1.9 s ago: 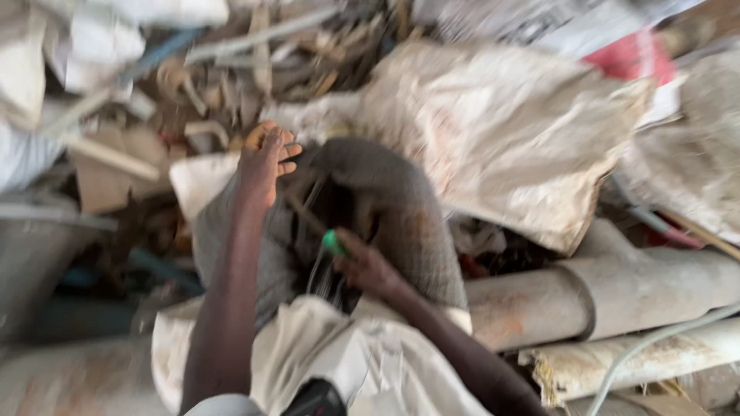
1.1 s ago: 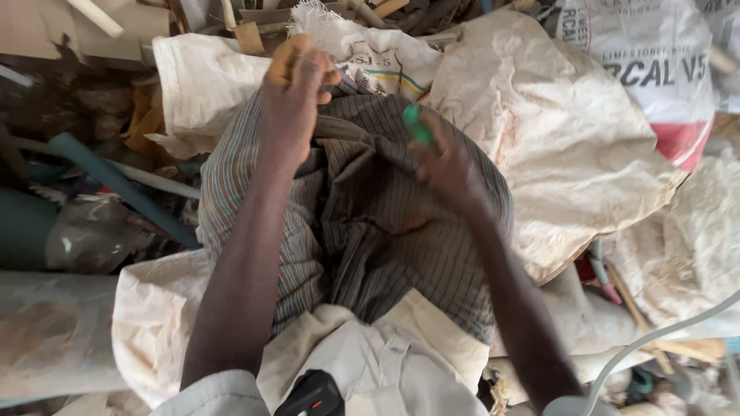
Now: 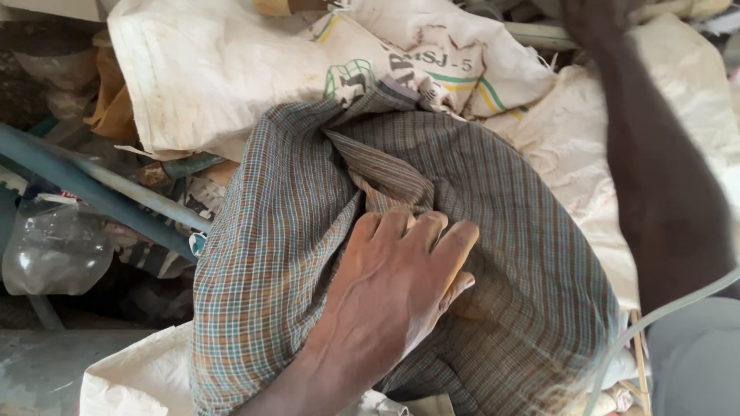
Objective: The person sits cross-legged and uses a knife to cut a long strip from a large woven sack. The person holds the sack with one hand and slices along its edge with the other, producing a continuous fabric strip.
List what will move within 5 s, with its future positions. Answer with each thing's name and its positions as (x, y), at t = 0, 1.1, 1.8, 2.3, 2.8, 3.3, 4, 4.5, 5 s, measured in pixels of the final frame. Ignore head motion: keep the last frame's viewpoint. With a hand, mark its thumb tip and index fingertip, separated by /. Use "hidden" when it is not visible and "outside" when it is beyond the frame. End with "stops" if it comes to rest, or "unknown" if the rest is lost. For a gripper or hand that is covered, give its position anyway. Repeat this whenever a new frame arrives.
long pale tapered strip: hidden outside (547, 403) (601, 406) outside outside outside outside outside
left hand: (465, 288)/(463, 237) (451, 280)/(412, 242) (357, 196)/(349, 181) outside outside outside outside outside outside/(653, 388)

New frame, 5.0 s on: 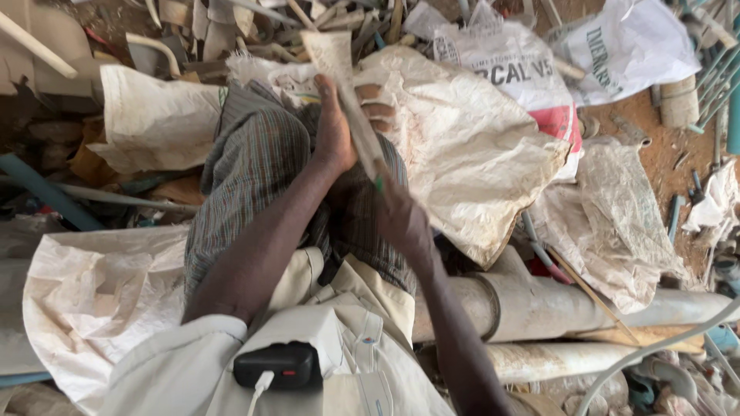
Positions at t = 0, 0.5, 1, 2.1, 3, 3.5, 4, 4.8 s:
green-handled knife: (375, 171) (377, 158) (386, 137) (379, 105) (384, 115) (377, 112) (381, 112) (368, 118)
left hand: (317, 83)/(376, 88) (329, 79)/(377, 85) (311, 72)/(354, 58) (298, 58)/(347, 43) (310, 68)/(367, 60) (313, 74)/(358, 59) (312, 73)/(366, 63) (333, 75)/(360, 59)
right hand: (379, 189)/(383, 161) (387, 181)/(393, 147) (387, 174)/(392, 142) (392, 137)/(392, 115) (396, 139)/(395, 116) (388, 138)/(390, 102) (381, 138)/(387, 108) (393, 132)/(390, 102)

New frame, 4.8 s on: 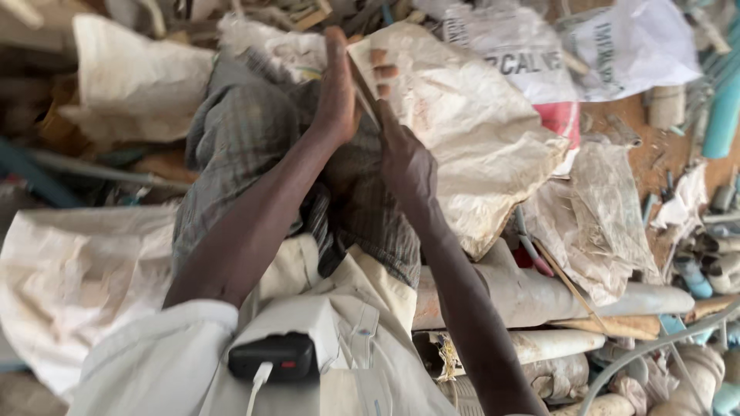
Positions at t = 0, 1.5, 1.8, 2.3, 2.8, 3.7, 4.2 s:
green-handled knife: (371, 102) (395, 83) (397, 73) (381, 104) (371, 98) (370, 99) (390, 74)
long pale tapered strip: (369, 87) (379, 84) (386, 85) (374, 86) (365, 84) (373, 80) (389, 112)
left hand: (337, 51)/(365, 35) (331, 50)/(345, 30) (340, 48)/(343, 30) (344, 51)/(349, 33) (341, 48)/(343, 37) (346, 55)/(340, 43) (355, 58)/(344, 41)

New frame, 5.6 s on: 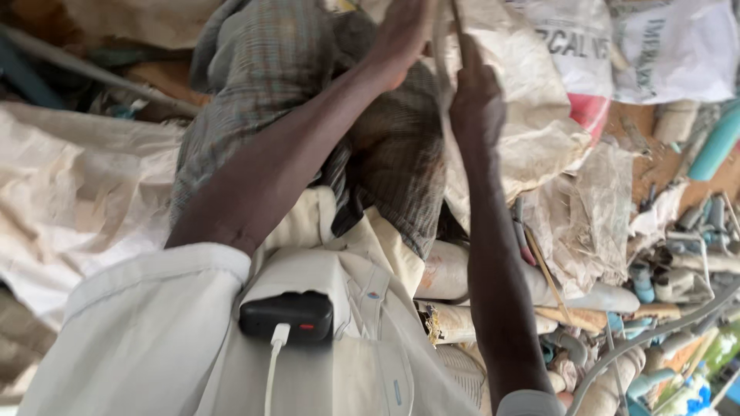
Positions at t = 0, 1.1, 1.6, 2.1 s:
green-handled knife: (458, 25) (459, 19) (468, 20) (442, 44)
long pale tapered strip: (442, 72) (440, 67) (446, 67) (434, 56)
left hand: (424, 8)/outside (426, 1)/outside outside outside

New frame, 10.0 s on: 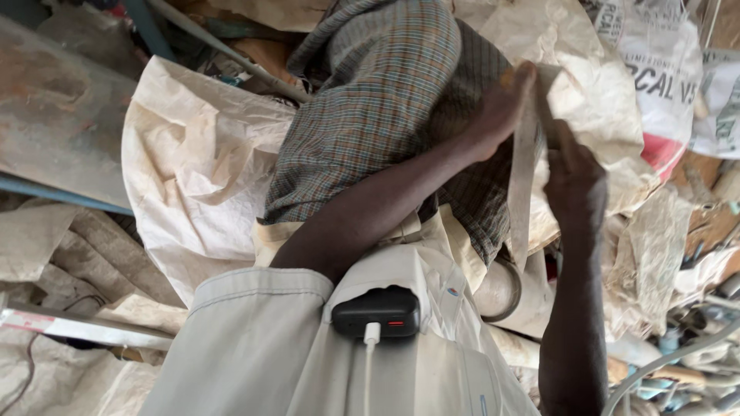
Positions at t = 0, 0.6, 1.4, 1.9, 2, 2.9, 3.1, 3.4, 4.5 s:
green-handled knife: (546, 116) (556, 128) (536, 141) (568, 151) (543, 140) (559, 134) (532, 127) (534, 131) (530, 120)
long pale tapered strip: (524, 150) (525, 160) (507, 158) (510, 167) (505, 158) (498, 169) (492, 167) (490, 169) (483, 162)
left hand: (529, 71)/(525, 83) (516, 75)/(523, 67) (522, 74)/(521, 71) (519, 68)/(524, 69) (527, 65)/(529, 69) (532, 79)/(523, 63) (526, 76)/(507, 54) (522, 78)/(513, 58) (518, 77)/(501, 59)
right hand: (547, 153)/(551, 129) (549, 158)/(563, 135) (543, 168)/(553, 144) (559, 159)/(568, 130) (550, 159)/(559, 128) (549, 161)/(557, 134) (546, 159)/(551, 132) (546, 158)/(553, 130) (534, 155)/(545, 130)

